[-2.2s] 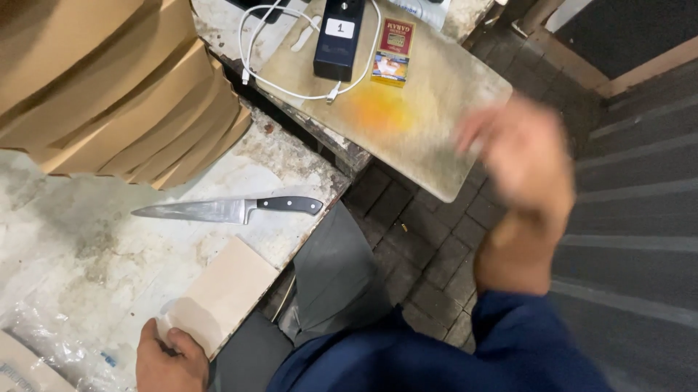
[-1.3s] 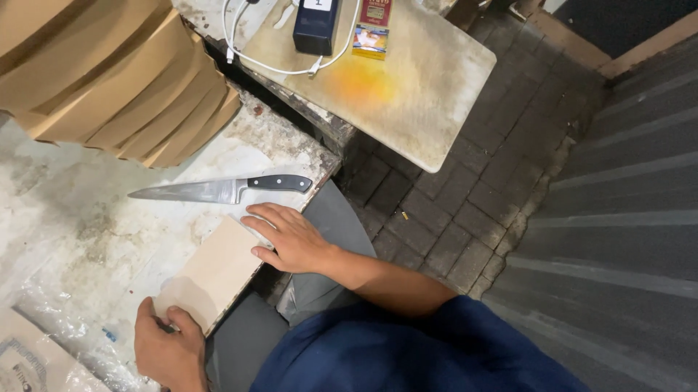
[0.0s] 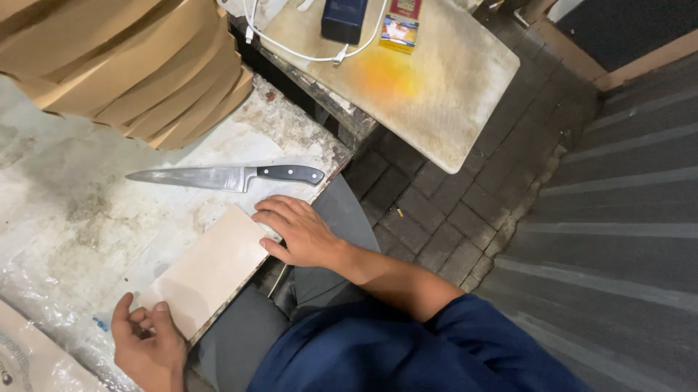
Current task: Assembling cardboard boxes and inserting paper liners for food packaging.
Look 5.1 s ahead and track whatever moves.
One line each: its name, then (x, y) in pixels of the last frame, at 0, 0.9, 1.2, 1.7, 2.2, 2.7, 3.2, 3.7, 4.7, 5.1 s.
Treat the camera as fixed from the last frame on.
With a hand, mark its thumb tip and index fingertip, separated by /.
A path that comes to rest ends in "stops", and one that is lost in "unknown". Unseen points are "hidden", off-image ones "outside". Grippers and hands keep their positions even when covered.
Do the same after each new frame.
small beige paper liner: (209, 270) (204, 286) (190, 284) (205, 247) (217, 221) (206, 215) (186, 231) hidden hidden (181, 236)
brown cardboard food box: hidden hidden hidden hidden hidden outside outside (41, 277) (177, 284) outside
left hand: (158, 308)/(128, 297) (138, 328)/(141, 317) (127, 324)/(118, 320) (131, 321)/(110, 311) (97, 342)/(60, 337) outside outside (106, 303)/(49, 279) (108, 267)/(140, 254) outside
right hand: (263, 241)/(254, 219) (248, 250)/(236, 209) (238, 236)/(234, 232) (258, 215)/(259, 205) (261, 198)/(266, 186) (247, 197)/(253, 185) (231, 210)/(232, 182) (134, 309)/(107, 183) (221, 215)/(196, 218) (229, 262)/(206, 219)

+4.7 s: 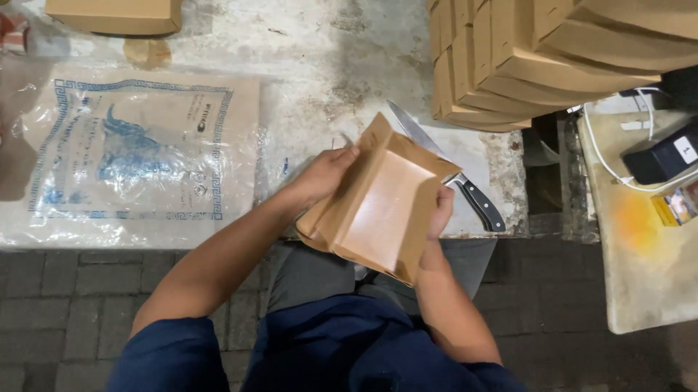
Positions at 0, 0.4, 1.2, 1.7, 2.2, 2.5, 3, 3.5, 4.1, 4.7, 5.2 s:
small beige paper liner: hidden (391, 173) (504, 197) (368, 162) (356, 175) (353, 179) (348, 180) (347, 182) (345, 187) stops
brown cardboard food box: (376, 201) (280, 120) (357, 139) (349, 126) (340, 137) (340, 137) (340, 137) (340, 137) (340, 137) (340, 137) (345, 145)
left hand: (349, 147)/(359, 156) (252, 26)/(250, 46) (393, 76)/(382, 66) (341, 210)/(337, 202) (317, 192)/(312, 176) (329, 205)/(325, 193) (346, 225)/(319, 203) (332, 223)/(308, 205) (323, 218)/(309, 198) (335, 231)/(315, 195) (292, 105)/(278, 106)
right hand: (429, 187)/(410, 172) (399, 219)/(418, 180) (520, 234)/(524, 227) (411, 169)/(400, 170) (392, 190)/(383, 184) (381, 199)/(377, 188) (378, 218)/(377, 194) (381, 212)/(385, 200) (381, 215)/(383, 202) (369, 213)/(384, 199) (383, 214)/(392, 197)

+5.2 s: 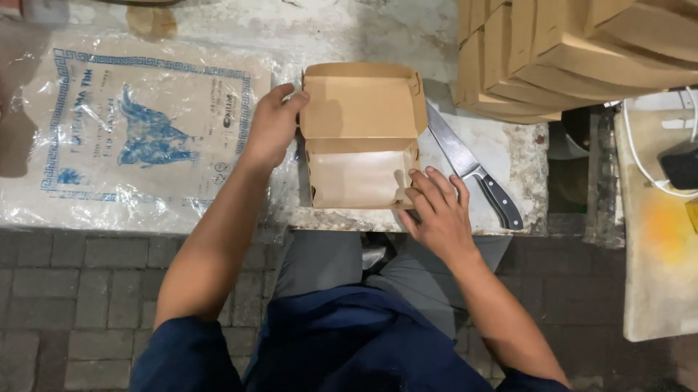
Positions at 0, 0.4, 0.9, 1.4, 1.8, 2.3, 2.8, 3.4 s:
small beige paper liner: (358, 179) (358, 182) (373, 203) hidden hidden hidden hidden hidden
brown cardboard food box: (362, 135) (363, 137) (382, 177) (382, 162) (381, 159) (376, 156) (375, 154) (362, 168)
left hand: (305, 87)/(289, 86) (297, 107)/(299, 84) (310, 194)/(332, 157) (340, 204)/(350, 194) (337, 203)/(350, 193) (340, 200)/(354, 192) (339, 196)/(346, 195) (355, 216)/(347, 193)
right hand: (396, 206)/(407, 190) (403, 207)/(409, 186) (418, 208)/(448, 185) (420, 171)/(443, 166) (346, 230)/(383, 207) (358, 215)/(367, 220) (393, 198)/(406, 177) (418, 163)/(426, 145)

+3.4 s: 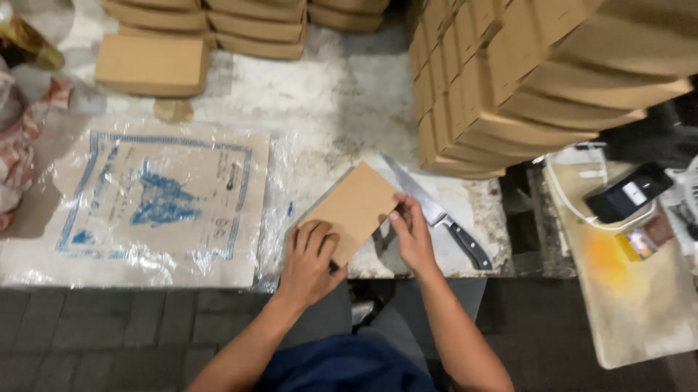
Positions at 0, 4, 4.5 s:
left hand: (345, 260)/(337, 238) (327, 254)/(317, 235) (329, 248)/(306, 196)

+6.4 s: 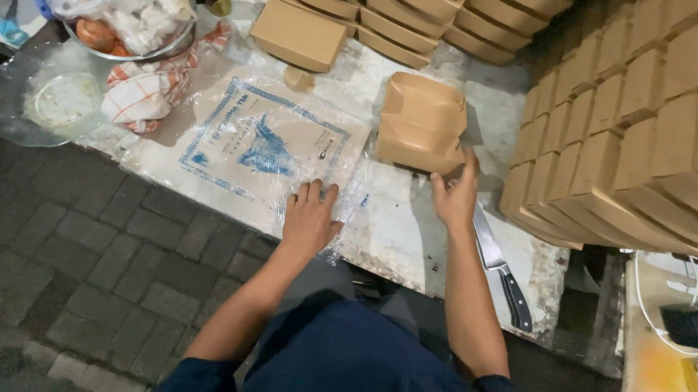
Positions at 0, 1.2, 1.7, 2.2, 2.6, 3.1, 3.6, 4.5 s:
brown cardboard food box: (422, 125) (457, 110) stops
large beige paper sheet: hidden (347, 155) (371, 177) (445, 246) (435, 271) (437, 276) (422, 263) (427, 320)
left hand: (338, 224)/(335, 189) (342, 204)/(328, 189) (375, 229)/(375, 233) (483, 375)/(500, 379) (428, 384)/(445, 354) (366, 275)/(365, 245) (362, 241)/(362, 208) (358, 233)/(363, 237)
right hand: (433, 174)/(469, 149) (424, 170)/(431, 154) (408, 241)/(409, 228) (494, 258)/(524, 235) (486, 306)/(491, 297) (486, 311)/(495, 308) (507, 328)/(507, 301) (514, 335)/(510, 318)

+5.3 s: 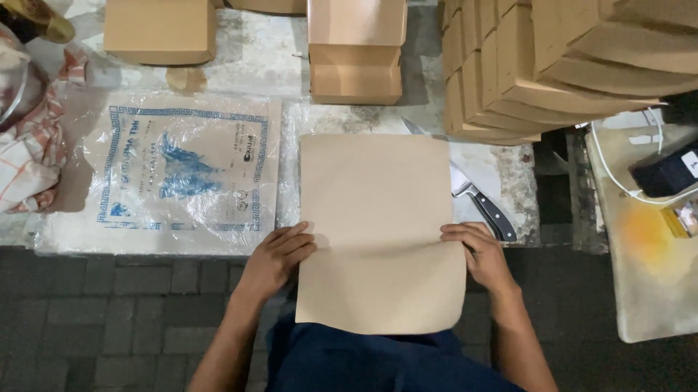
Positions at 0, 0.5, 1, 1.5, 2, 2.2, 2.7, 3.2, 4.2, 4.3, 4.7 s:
large beige paper sheet: (378, 233) (372, 184) (374, 183) (375, 184) (375, 180) (376, 181) (379, 178) (377, 179) (370, 182) stops
left hand: (306, 253)/(315, 247) (309, 219)/(301, 209) (308, 208)/(301, 190) (309, 207)/(313, 188) (330, 207)/(355, 187) (331, 222)/(356, 188) (342, 236)/(357, 192) (337, 246)/(356, 190) (373, 248)/(352, 203) (369, 259)/(348, 209) (353, 273)/(346, 214)
right hand: (452, 240)/(441, 237) (451, 219)/(459, 216) (445, 209)/(454, 211) (446, 209)/(454, 212) (447, 208)/(454, 210) (448, 208)/(453, 209) (360, 248)/(363, 229) (396, 247)/(391, 229) (372, 244)/(373, 214) (379, 241)/(379, 212) (450, 217)/(469, 190)

